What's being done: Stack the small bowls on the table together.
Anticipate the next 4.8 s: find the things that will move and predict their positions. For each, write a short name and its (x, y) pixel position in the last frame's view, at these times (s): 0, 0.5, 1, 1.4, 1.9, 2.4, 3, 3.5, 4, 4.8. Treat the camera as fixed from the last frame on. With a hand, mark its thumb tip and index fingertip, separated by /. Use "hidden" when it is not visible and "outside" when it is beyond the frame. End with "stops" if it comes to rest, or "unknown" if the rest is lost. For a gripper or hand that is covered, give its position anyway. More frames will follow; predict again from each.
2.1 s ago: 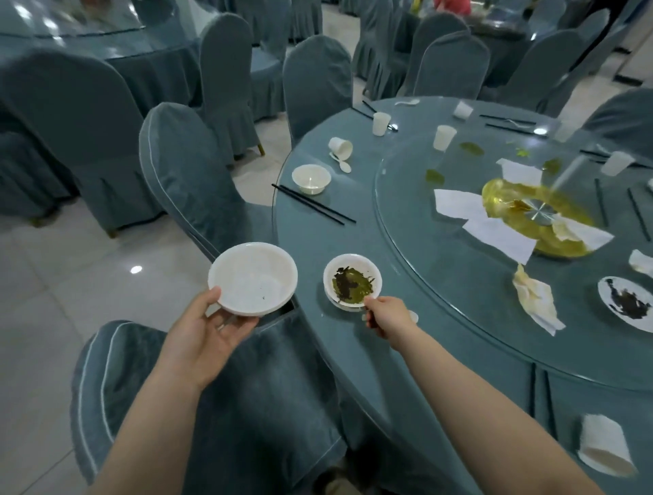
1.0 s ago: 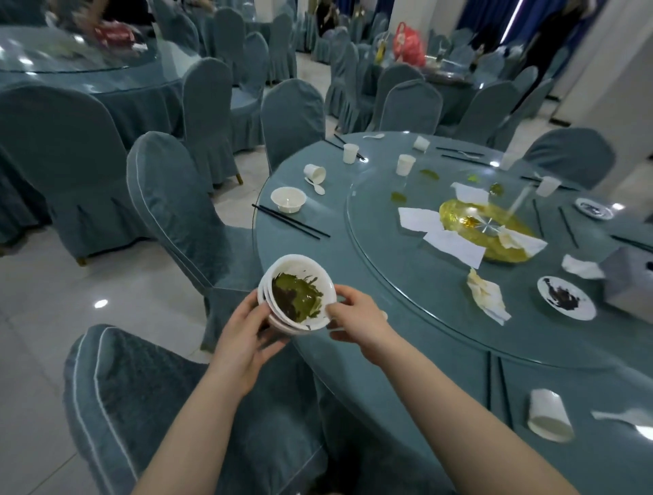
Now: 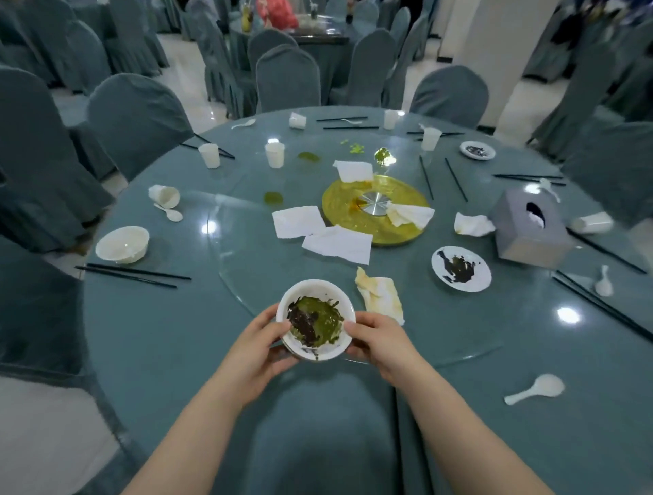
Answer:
empty white bowl: (315, 330) (285, 313) (159, 343) (63, 349) (16, 336) outside outside (51, 482) (307, 391) (329, 296)
white bowl with green leftovers: (315, 319) (286, 305) (158, 330) (63, 336) (13, 329) outside outside (57, 471) (309, 386) (329, 292)
small cream-white bowl: (122, 245) (122, 245) (122, 245) (122, 245) (122, 245) (116, 242) outside (73, 452) (310, 378) (329, 288)
left hand: (289, 325)/(298, 308) (261, 317)/(268, 299) (132, 352)/(134, 335) (26, 362)/(30, 344) outside outside outside outside/(8, 461) (268, 405)/(284, 365) (305, 301)/(314, 281)
right hand: (343, 326)/(336, 323) (334, 298)/(326, 303) (228, 328)/(221, 331) (163, 329)/(156, 331) (131, 263)/(143, 267) (129, 261)/(128, 257) (9, 375)/(2, 372) (121, 452)/(113, 440) (370, 361)/(349, 380) (456, 288)/(464, 285)

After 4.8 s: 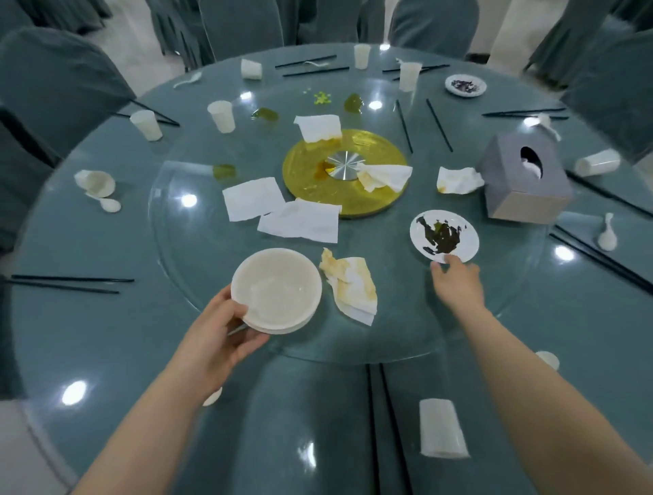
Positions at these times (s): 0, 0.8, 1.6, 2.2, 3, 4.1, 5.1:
empty white bowl: (276, 301) (200, 421) outside hidden outside outside outside
white bowl with green leftovers: (276, 296) (198, 416) outside hidden outside outside outside
small cream-white bowl: (276, 289) (198, 404) outside hidden outside outside outside
small white plate with dark sauce: (444, 237) (429, 338) hidden hidden outside outside outside
left hand: (245, 312)/(255, 285) (160, 434)/(175, 392) outside unknown
right hand: (436, 263)/(447, 257) (456, 371)/(470, 363) unknown

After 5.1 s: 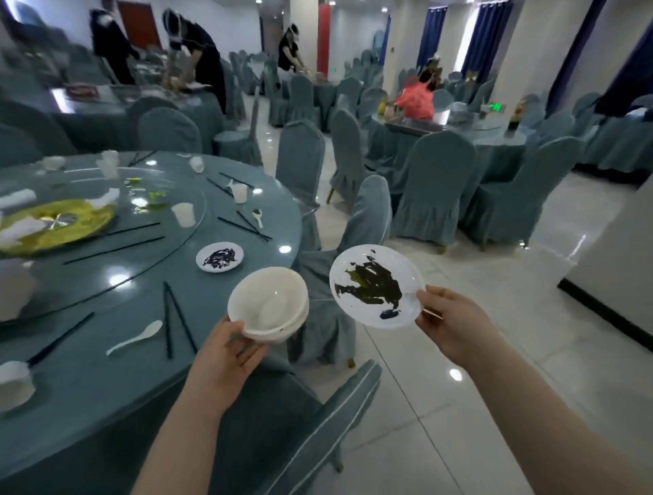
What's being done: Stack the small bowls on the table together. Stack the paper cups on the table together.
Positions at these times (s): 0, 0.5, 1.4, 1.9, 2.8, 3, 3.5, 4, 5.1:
empty white bowl: (270, 314) (259, 304) (246, 281) (206, 285) (198, 279) (198, 279) hidden hidden hidden
white bowl with green leftovers: (269, 309) (257, 301) (243, 279) (204, 284) (195, 279) (195, 279) hidden hidden hidden
small cream-white bowl: (267, 302) (250, 299) (235, 285) (200, 290) (191, 286) stops
small white plate with dark sauce: (377, 286) (350, 239) (269, 239) (224, 253) (214, 258) stops
white paper cup: (184, 214) (184, 214) (184, 214) (184, 214) (184, 214) (182, 214) (217, 188) (238, 189) (252, 194)
white paper cup: (240, 193) (240, 193) (240, 193) (240, 193) (240, 193) (240, 193) (240, 193) (240, 193) (249, 203)
left hand: (247, 324)/(252, 314) (252, 313)/(245, 308) (242, 295)/(240, 296) (206, 306)/(203, 302) (157, 291)/(146, 290) (154, 278)/(144, 276) (163, 230)/(159, 223) (180, 218)/(176, 213) (270, 201)/(237, 186)
right hand: (414, 294)/(413, 291) (371, 240)/(369, 238) (285, 238)/(284, 234) (240, 246)/(238, 245) (202, 213)/(193, 206) (189, 215)/(183, 212) (220, 190)/(222, 185) (237, 191)/(235, 181) (265, 196)/(245, 178)

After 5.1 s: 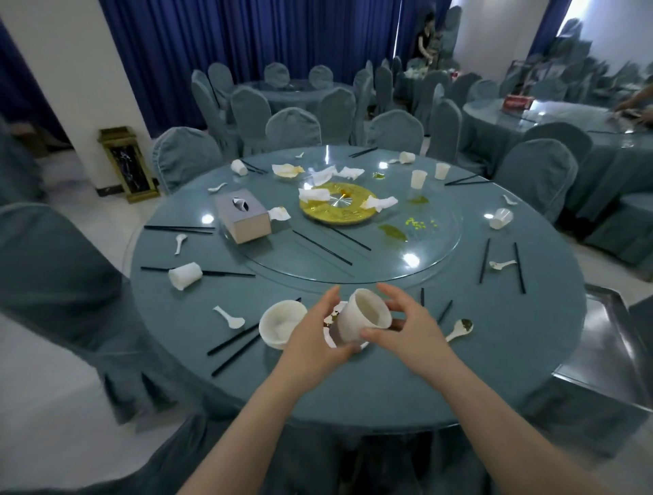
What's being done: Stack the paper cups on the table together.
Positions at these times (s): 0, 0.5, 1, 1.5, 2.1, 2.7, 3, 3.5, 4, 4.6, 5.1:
white paper cup: (365, 312) (244, 414) outside outside outside (18, 220) (39, 211) (36, 202) outside outside (1, 138)
white paper cup: (358, 318) (235, 429) outside outside outside (8, 224) (32, 214) (29, 204) outside outside outside
white paper cup: (185, 276) (185, 276) (185, 276) (185, 276) (185, 276) (185, 276) (186, 272) (128, 238) outside outside outside
left hand: (362, 346)/(342, 288) (252, 465)/(228, 416) outside outside outside outside/(11, 209) (28, 212)/(28, 200) (24, 207)/(24, 191) outside outside outside
right hand: (360, 334)/(373, 287) (247, 444)/(247, 387) outside outside (80, 312)/(90, 299) (140, 286)/(158, 265) (164, 277)/(182, 266) (114, 237)/(136, 228) outside outside (38, 144)/(40, 143)

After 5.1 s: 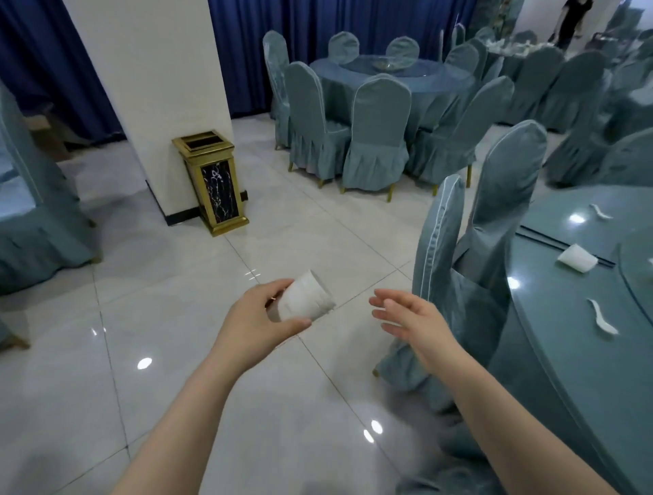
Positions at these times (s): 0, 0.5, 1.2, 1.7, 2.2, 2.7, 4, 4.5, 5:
white paper cup: (304, 299) (348, 171) (486, 161) (481, 162) (432, 137) (394, 129) (465, 85) (518, 83) (571, 79)
white paper cup: (299, 303) (344, 174) (482, 163) (478, 164) (429, 138) (390, 129) (463, 85) (516, 83) (568, 79)
white paper cup: (310, 295) (353, 170) (488, 162) (482, 162) (435, 139) (398, 133) (468, 90) (521, 88) (574, 83)
white paper cup: (578, 258) (578, 258) (578, 258) (552, 251) (491, 170) (405, 126) (474, 87) (525, 85) (578, 80)
left hand: (311, 321)/(304, 284) (348, 175)/(351, 164) (486, 169)/(486, 151) (483, 168)/(478, 156) (431, 150)/(434, 128) (389, 138)/(397, 121) (461, 89)/(470, 81) (513, 87)/(524, 80) (564, 83)/(574, 76)
right hand: (383, 303)/(376, 293) (447, 237)/(445, 228) (556, 256)/(570, 244) (546, 254)/(557, 238) (489, 173)/(500, 162) (404, 131)/(412, 118) (476, 79)/(478, 88) (535, 79)/(529, 86) (592, 79)/(589, 86)

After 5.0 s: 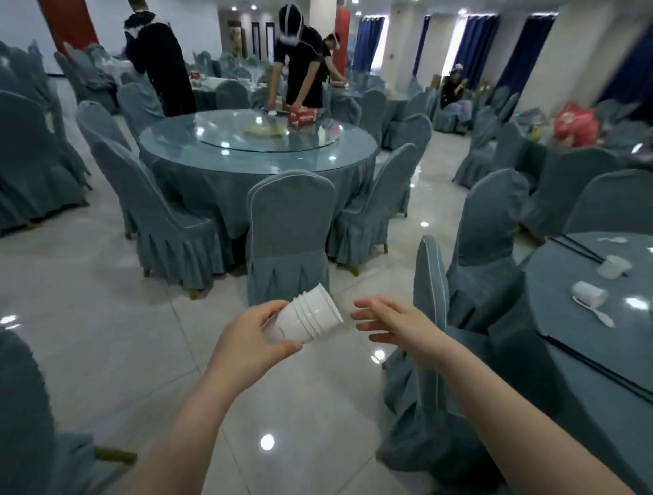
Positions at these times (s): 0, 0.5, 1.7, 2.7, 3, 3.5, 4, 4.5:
white paper cup: (301, 318) (362, 206) (461, 156) (574, 198) (585, 209) (581, 207) (590, 210) (621, 217)
white paper cup: (293, 322) (357, 208) (457, 157) (569, 199) (581, 209) (576, 207) (585, 209) (616, 217)
white paper cup: (308, 314) (368, 203) (465, 154) (581, 198) (592, 209) (587, 207) (596, 210) (628, 217)
white paper cup: (320, 308) (376, 197) (471, 148) (591, 191) (604, 203) (599, 202) (609, 204) (641, 212)
white paper cup: (589, 294) (589, 294) (589, 294) (589, 294) (594, 288) (633, 261) (631, 260) outside
white paper cup: (613, 266) (613, 266) (613, 266) (613, 266) (613, 266) (613, 266) (622, 262) outside
left hand: (302, 345)/(296, 303) (357, 221)/(360, 199) (459, 159)/(463, 151) (570, 199)/(582, 194) (582, 209)/(593, 207) (578, 207)/(587, 204) (587, 209)/(595, 207) (618, 218)/(626, 214)
right hand: (367, 297)/(354, 301) (431, 231)/(427, 227) (501, 206)/(501, 203) (590, 285)/(604, 298) (586, 283)/(599, 287) (618, 256)/outside (615, 254)/(644, 259) outside

